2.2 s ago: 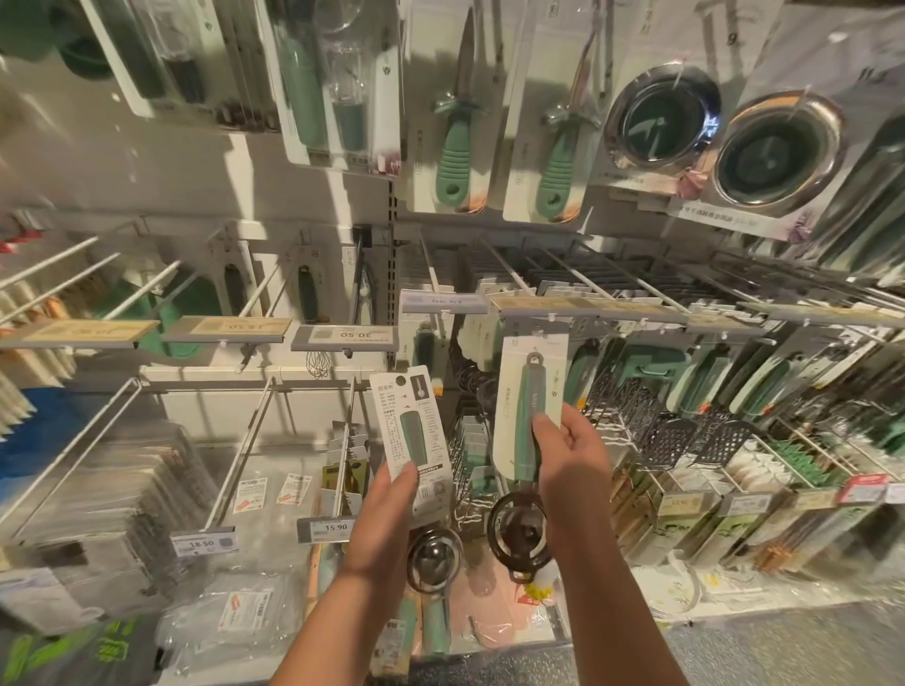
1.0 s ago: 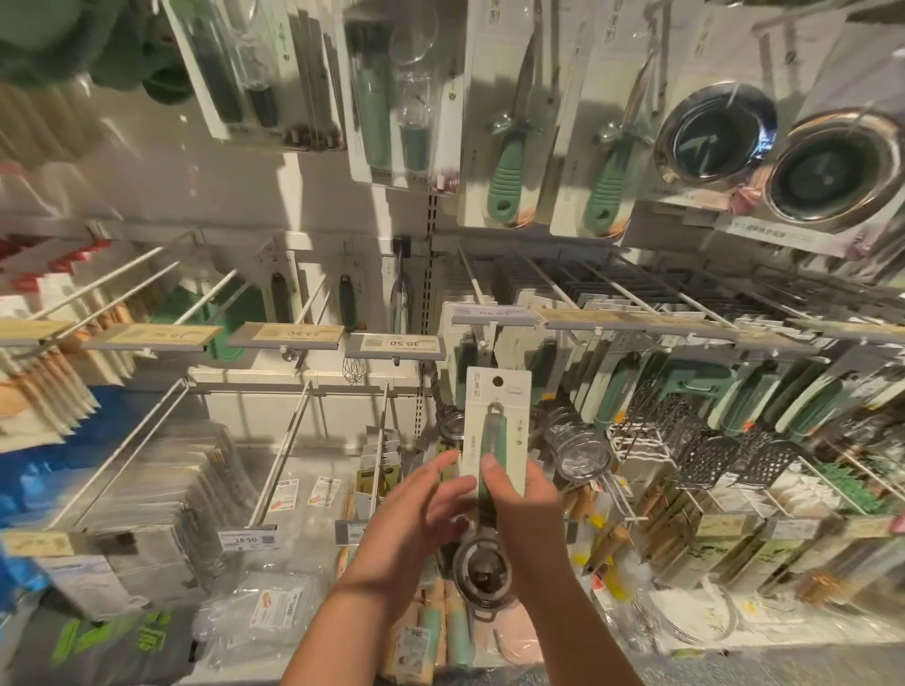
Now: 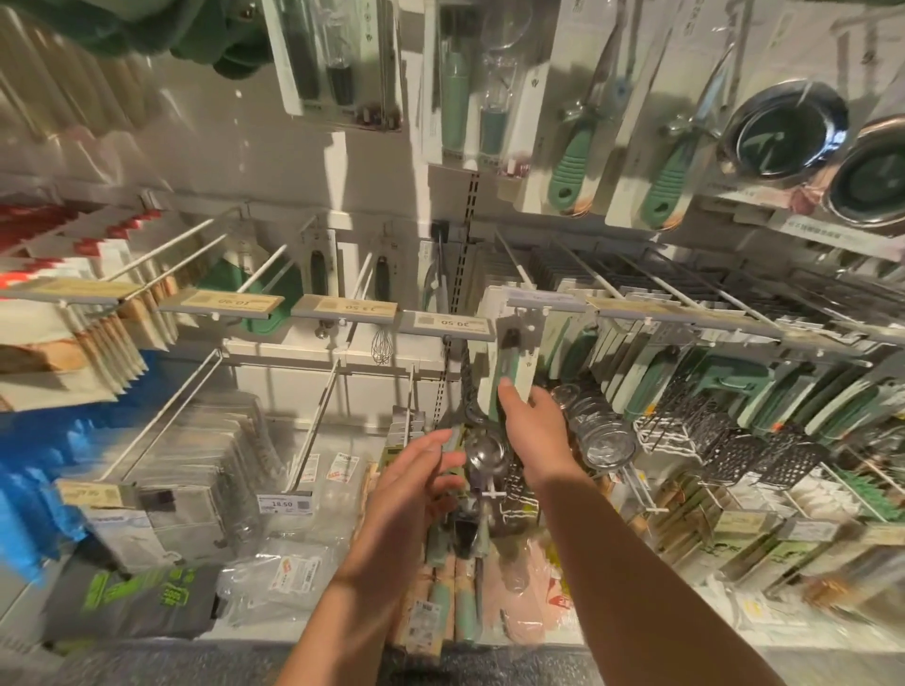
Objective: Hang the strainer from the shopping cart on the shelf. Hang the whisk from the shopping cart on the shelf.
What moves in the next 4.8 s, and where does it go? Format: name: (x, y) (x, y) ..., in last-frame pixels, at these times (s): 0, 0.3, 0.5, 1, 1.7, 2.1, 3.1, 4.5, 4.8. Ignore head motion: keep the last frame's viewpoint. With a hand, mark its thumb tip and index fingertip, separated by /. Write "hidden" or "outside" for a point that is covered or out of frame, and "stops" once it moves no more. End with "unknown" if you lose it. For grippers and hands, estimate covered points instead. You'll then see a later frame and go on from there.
green-handled metal strainer: (501, 396) (500, 371) stops
left hand: (449, 443)/(461, 435) (439, 483)/(457, 491) (479, 540)/(497, 556) outside outside outside outside outside outside
right hand: (507, 371)/(510, 375) (499, 482)/(493, 512) (545, 587)/(534, 597) outside outside outside outside outside outside

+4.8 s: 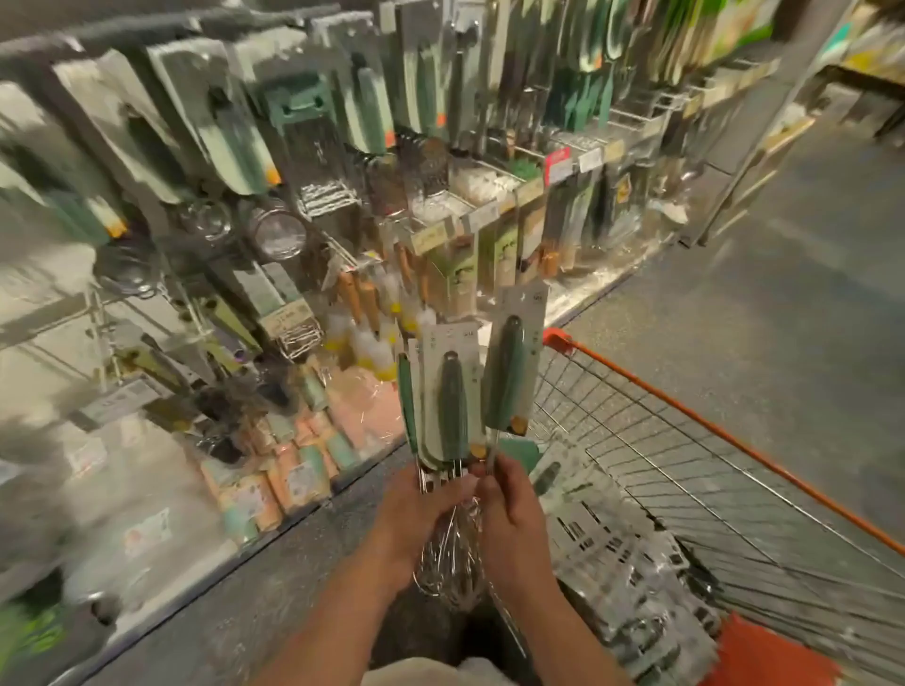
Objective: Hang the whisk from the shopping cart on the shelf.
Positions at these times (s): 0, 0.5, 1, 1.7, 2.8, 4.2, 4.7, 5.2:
green-handled whisk on card: (502, 403) (99, 351) outside outside outside outside outside outside
green-handled whisk on card: (454, 436) (23, 431) outside outside hidden outside outside outside
green-handled whisk on card: (409, 421) outside outside outside outside outside outside outside
left hand: (478, 488)/(474, 463) (127, 464)/(116, 451) outside outside outside outside outside outside
right hand: (488, 477)/(476, 452) (167, 405)/(152, 434) outside outside outside outside outside outside

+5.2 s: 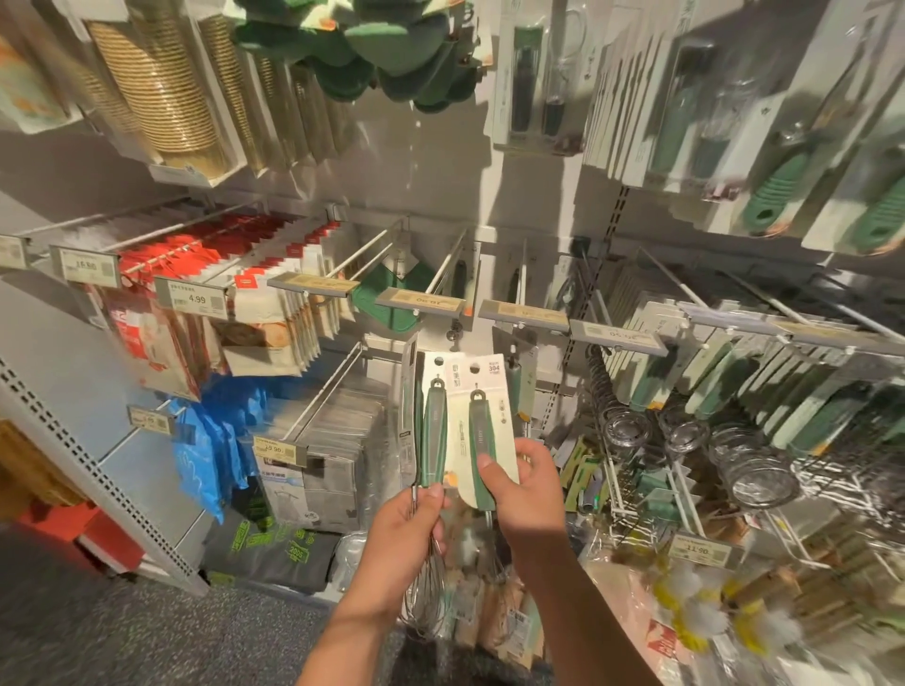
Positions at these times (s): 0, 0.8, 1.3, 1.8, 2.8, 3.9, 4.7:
green-handled whisk on card: (484, 464) (499, 442) (493, 396) (506, 399) hidden hidden hidden
green-handled whisk on card: (433, 455) (419, 445) (434, 445) (453, 457) (485, 464) (505, 391) hidden
green-handled whisk on card: (414, 446) (396, 436) (410, 440) (428, 455) (412, 461) (420, 446) (498, 455)
left hand: (439, 484)/(452, 508) (426, 475)/(442, 493) (432, 478)/(449, 497) (444, 486)/(463, 515) (421, 486)/(446, 508) (418, 463)/(460, 498) (457, 496)/(466, 508)
right hand: (480, 463)/(494, 448) (500, 424)/(521, 420) (490, 415)/(515, 413) (458, 440)/(457, 446) (487, 424)/(494, 418) (480, 405)/(490, 406) (507, 417)/(502, 412)

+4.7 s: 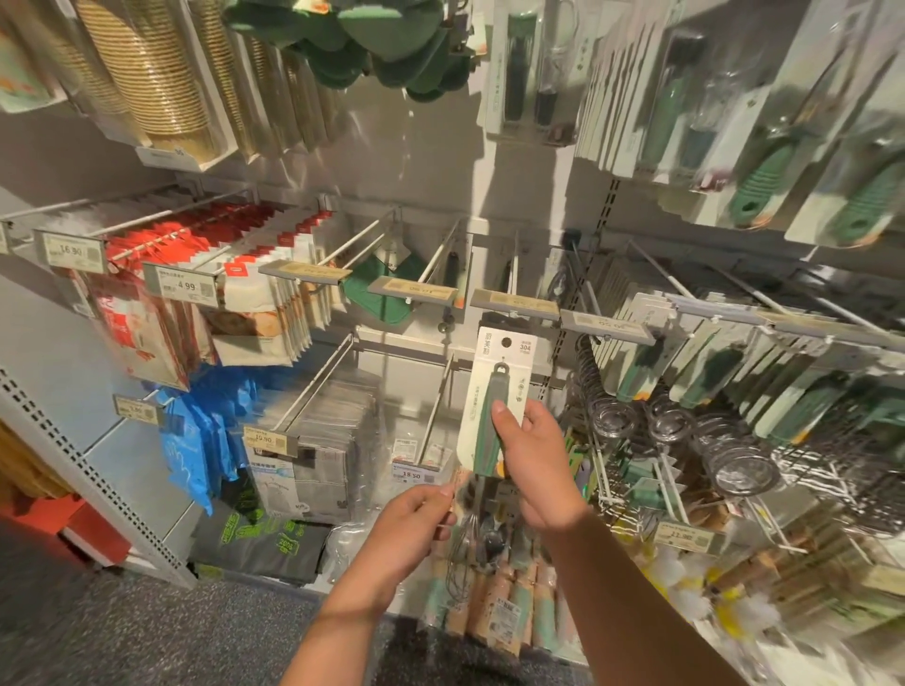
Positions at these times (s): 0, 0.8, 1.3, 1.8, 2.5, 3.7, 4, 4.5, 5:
green-handled whisk on card: (489, 441) (490, 398) (493, 385) stops
left hand: (448, 483)/(458, 495) (395, 461)/(415, 476) (526, 567)/(531, 586) outside outside outside outside outside outside
right hand: (498, 406)/(493, 400) (483, 403)/(506, 416) (593, 582)/(583, 592) outside outside outside outside outside outside

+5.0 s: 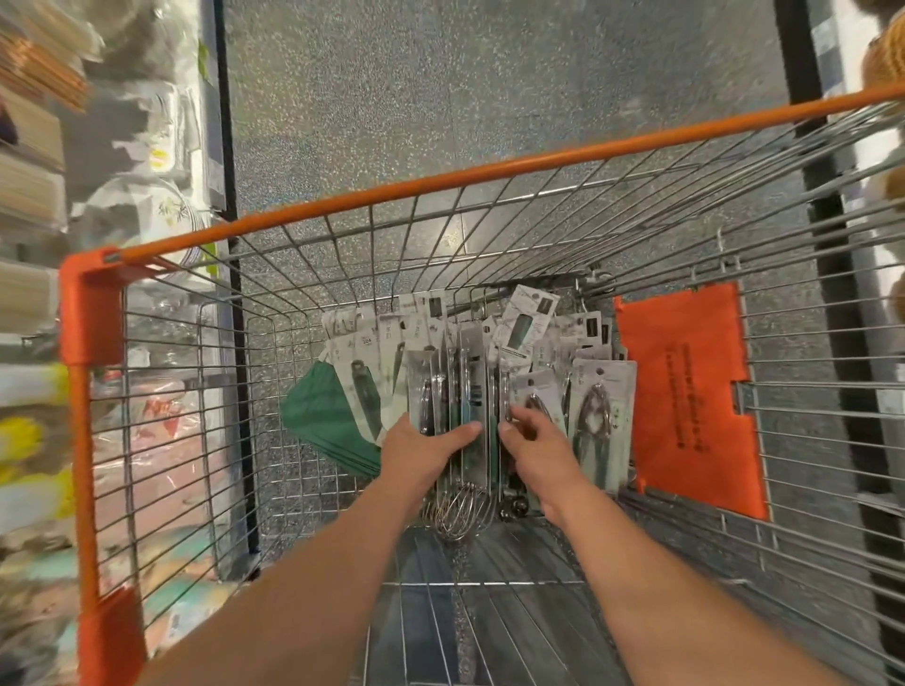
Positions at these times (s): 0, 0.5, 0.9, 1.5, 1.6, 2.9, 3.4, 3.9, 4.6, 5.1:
packaged metal nutcracker: (495, 413) (495, 408) (493, 407) (458, 422) (444, 427) hidden hidden hidden hidden hidden
packaged metal nutcracker: (467, 403) (463, 405) (454, 401) (421, 403) (407, 397) hidden hidden hidden hidden hidden
left hand: (482, 423)/(431, 408) (494, 419)/(417, 398) (477, 424)/(396, 391) (432, 440)/(388, 402) (420, 444)/(377, 402) unknown
right hand: (502, 424)/(510, 405) (528, 424)/(541, 404) (515, 422)/(522, 408) (453, 432)/(459, 414) (440, 432)/(445, 411) unknown

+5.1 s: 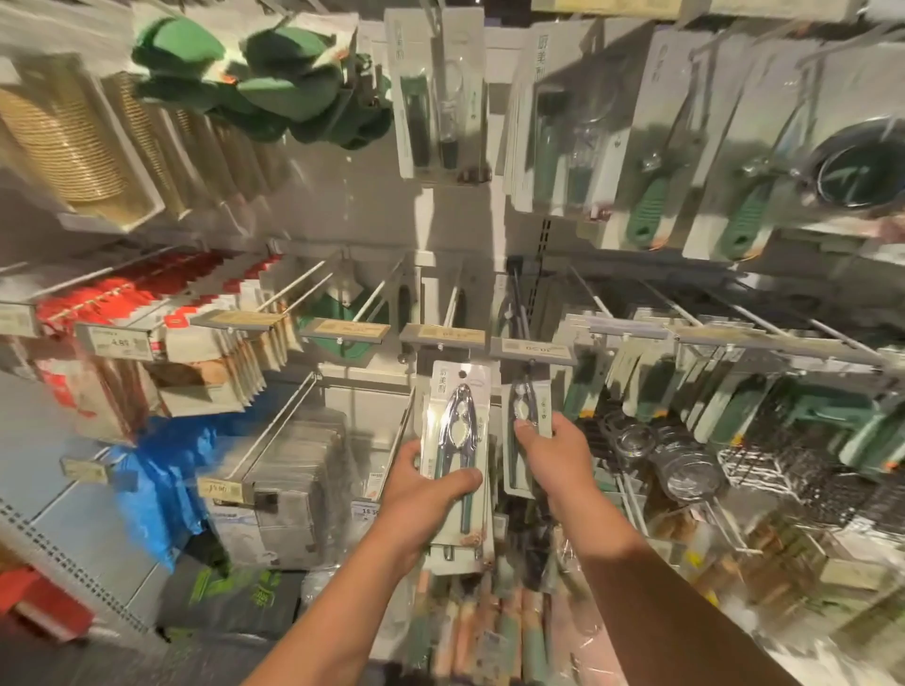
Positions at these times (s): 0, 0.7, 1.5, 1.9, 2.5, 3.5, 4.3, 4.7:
packaged metal nutcracker: (526, 431) (513, 404) (513, 404) hidden hidden hidden hidden hidden
packaged metal nutcracker: (458, 450) (455, 483) (480, 481) (515, 469) (516, 432) (500, 414) hidden hidden
packaged metal nutcracker: hidden hidden (432, 489) (441, 493) (429, 487) (450, 492) (525, 450) (518, 436)
left hand: (492, 467)/(439, 429) (482, 518)/(454, 484) (442, 462)/(437, 470) (455, 469)/(436, 462) (436, 471)/(414, 455) (413, 456)/(440, 465) (435, 471)/(429, 454) (435, 471)/(419, 455)
right hand: (520, 408)/(539, 397) (478, 458)/(475, 455) (468, 456)/(478, 457) (509, 448)/(525, 438) (517, 402)/(534, 403) (440, 490)/(453, 467) (523, 427)/(536, 415) (518, 408)/(523, 408)

